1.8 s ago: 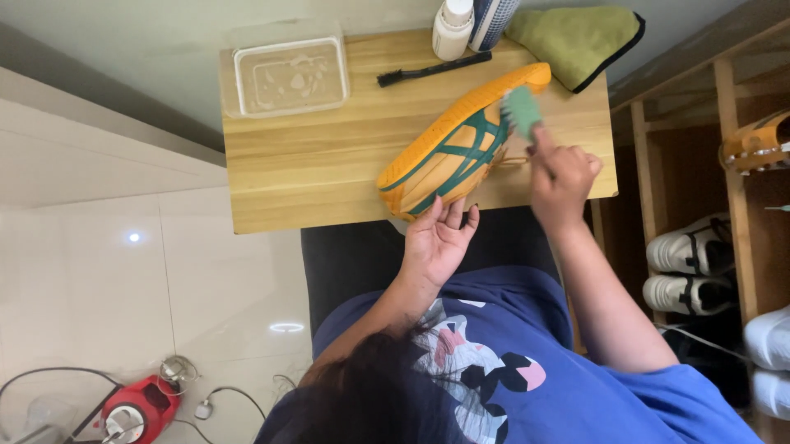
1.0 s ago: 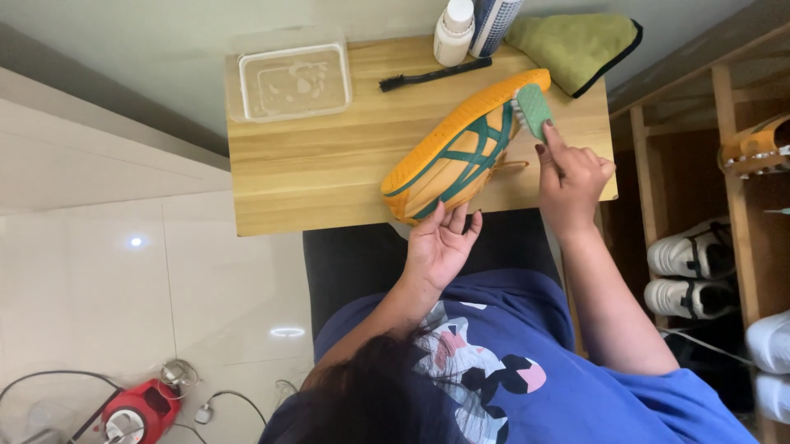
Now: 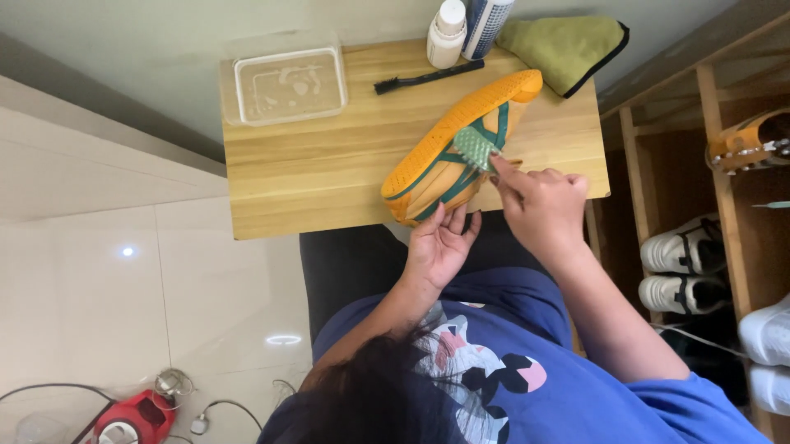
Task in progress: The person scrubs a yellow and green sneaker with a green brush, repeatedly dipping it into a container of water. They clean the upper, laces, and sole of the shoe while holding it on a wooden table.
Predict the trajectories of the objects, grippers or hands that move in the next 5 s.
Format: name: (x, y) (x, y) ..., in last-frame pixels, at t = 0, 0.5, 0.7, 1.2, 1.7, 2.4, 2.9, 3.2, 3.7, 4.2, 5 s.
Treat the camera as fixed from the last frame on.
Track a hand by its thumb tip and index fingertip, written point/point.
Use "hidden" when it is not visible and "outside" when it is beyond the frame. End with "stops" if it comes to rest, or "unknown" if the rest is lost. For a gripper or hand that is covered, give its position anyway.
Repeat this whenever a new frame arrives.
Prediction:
yellow and green sneaker: (458, 150) (459, 150) (458, 150) (457, 147) (458, 147) (458, 149) (456, 147) (453, 147) (441, 139) stops
green scrubbing brush: (481, 154) (476, 156) (481, 157) (453, 176) (437, 191) (469, 160) (462, 175) (484, 151) (493, 130) (477, 142) (477, 141)
left hand: (442, 202)/(441, 197) (446, 202)/(446, 197) (444, 200)/(445, 197) (397, 200)/(423, 192) (386, 198)/(421, 189) (383, 201)/(424, 189) (378, 199)/(421, 186) (384, 204)/(411, 192) (463, 179)/(449, 162) (448, 169)/(447, 164) (436, 165)/(444, 197)
right hand: (501, 181)/(495, 172) (504, 187)/(492, 179) (500, 182)/(493, 163) (477, 208)/(468, 185) (462, 213)/(454, 195) (491, 187)/(486, 171) (486, 197)/(480, 188) (500, 180)/(493, 164) (500, 160)/(504, 141) (495, 173)/(489, 156) (494, 168)/(489, 168)

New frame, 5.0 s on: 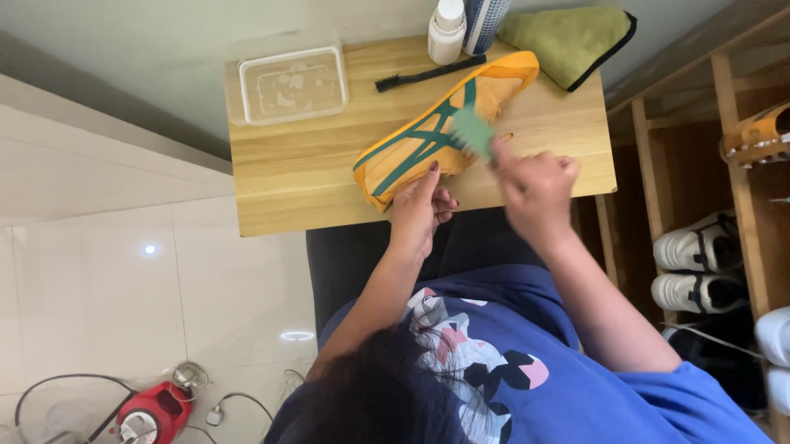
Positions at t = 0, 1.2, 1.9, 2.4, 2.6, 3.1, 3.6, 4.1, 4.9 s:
yellow and green sneaker: (442, 136) (444, 137) (444, 138) (442, 140) (443, 140) (446, 145) (442, 152) (435, 149) (436, 148)
green scrubbing brush: (478, 137) (500, 118) (468, 159) (483, 137) (495, 120) (500, 122) (356, 85) (317, 69) (333, 68)
left hand: (436, 162)/(445, 194) (435, 166)/(440, 200) (434, 169)/(437, 201) (437, 170)/(441, 204) (440, 172)/(444, 201) (445, 175)/(451, 198) (448, 175)/(454, 202) (441, 180)/(445, 202) (437, 175)/(442, 200)
right hand: (495, 164)/(490, 164) (516, 145)/(513, 143) (486, 176)/(482, 165) (502, 162)/(501, 171) (513, 147)/(508, 146) (519, 147)/(514, 127) (383, 98)/(365, 84) (333, 70)/(328, 70) (355, 67)/(355, 64)

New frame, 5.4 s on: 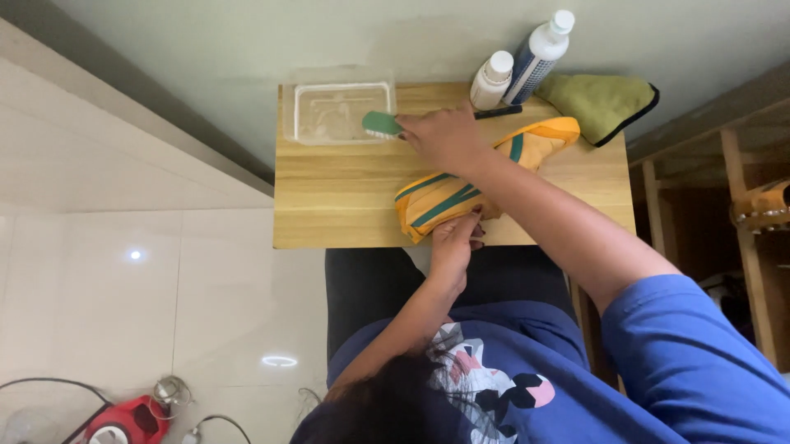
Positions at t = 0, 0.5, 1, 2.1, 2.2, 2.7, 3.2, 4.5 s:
yellow and green sneaker: (475, 187) (473, 186) (476, 186) (491, 181) (492, 184) (489, 185) (491, 188) (498, 195)
green scrubbing brush: (388, 126) (389, 125) (400, 122) (505, 208) (534, 186) (521, 207) (534, 188) (556, 174)
left hand: (478, 212)/(480, 227) (477, 212)/(480, 225) (475, 212)/(479, 225) (481, 208)/(490, 225) (485, 209)/(493, 223) (482, 215)/(490, 226) (488, 218)/(496, 228) (496, 225)/(503, 234)
right hand: (412, 132)/(400, 122) (404, 130)/(405, 130) (422, 130)/(408, 124) (519, 231)/(521, 217) (551, 209)/(548, 209) (533, 233)/(534, 224) (545, 214)/(545, 210) (572, 195)/(572, 201)

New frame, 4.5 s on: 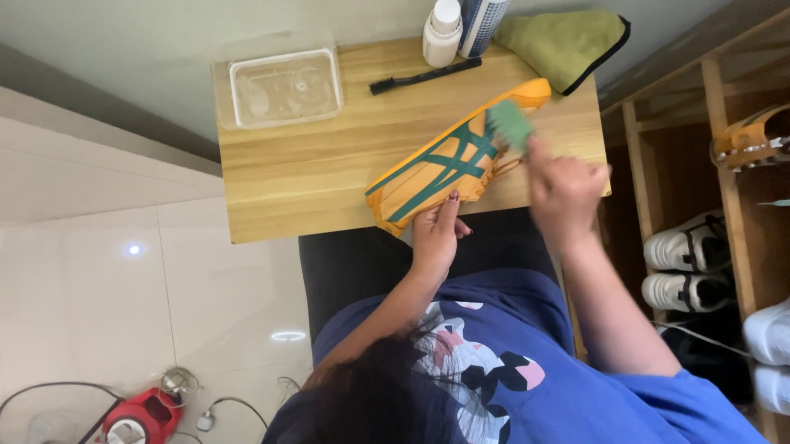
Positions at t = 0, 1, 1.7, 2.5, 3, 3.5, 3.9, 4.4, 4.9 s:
green scrubbing brush: (515, 131) (538, 118) (486, 157) (523, 146) (507, 149) (500, 155) (487, 172) (499, 148) (529, 125)
left hand: (457, 193)/(467, 201) (460, 194)/(471, 212) (460, 196)/(468, 210) (471, 197)/(471, 209) (479, 201)/(478, 213) (479, 197)/(479, 207) (457, 186)/(459, 198) (432, 179)/(436, 194) (427, 186)/(432, 197)
right hand: (532, 153)/(534, 159) (543, 146)/(544, 133) (507, 185)/(500, 173) (535, 177)/(532, 160) (530, 184)/(522, 172) (522, 189)/(514, 173) (512, 199)/(510, 198) (516, 172)/(518, 180) (543, 153)/(539, 142)

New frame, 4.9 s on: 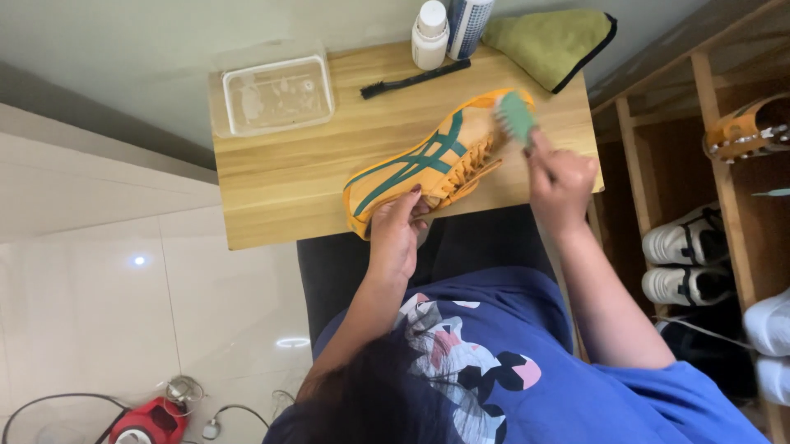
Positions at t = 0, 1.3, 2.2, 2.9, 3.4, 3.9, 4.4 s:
green scrubbing brush: (518, 123) (503, 152) (489, 165) (476, 166) (470, 172) (496, 144) (544, 117)
left hand: (419, 187)/(424, 198) (425, 190)/(428, 202) (444, 189)/(442, 187) (442, 188)/(439, 182) (439, 190)/(439, 186) (439, 187)/(436, 182) (440, 187)/(436, 179)
right hand: (533, 151)/(528, 140) (508, 177)/(513, 160) (502, 188)/(502, 172) (492, 189)/(494, 186) (489, 196)/(489, 193) (509, 171)/(507, 159) (551, 148)/(557, 127)

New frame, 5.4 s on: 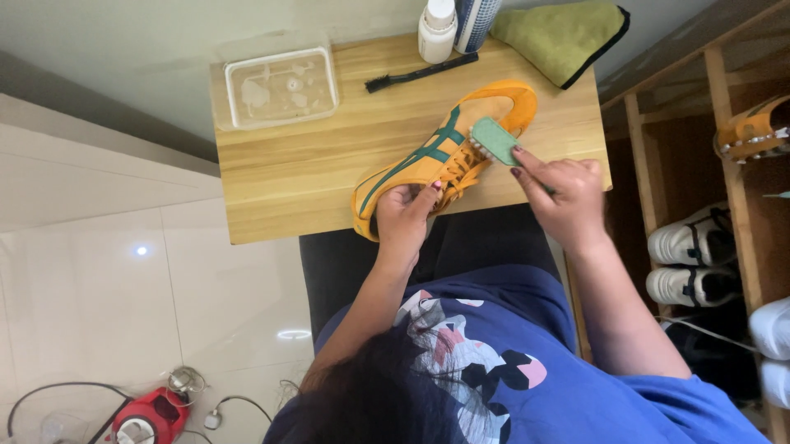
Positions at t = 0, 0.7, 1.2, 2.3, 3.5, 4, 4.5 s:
green scrubbing brush: (501, 146) (538, 161) (464, 176) (470, 159) (508, 135) (550, 106) (543, 110)
left hand: (445, 183)/(441, 180) (436, 184)/(438, 179) (442, 191)/(440, 183) (452, 199)/(451, 194) (455, 192)/(450, 191) stops
right hand: (513, 171)/(513, 154) (565, 181)/(561, 163) (491, 201)/(483, 183) (494, 182)/(483, 167) (518, 164)/(522, 146) (560, 137)/(562, 121) (554, 139)/(553, 128)

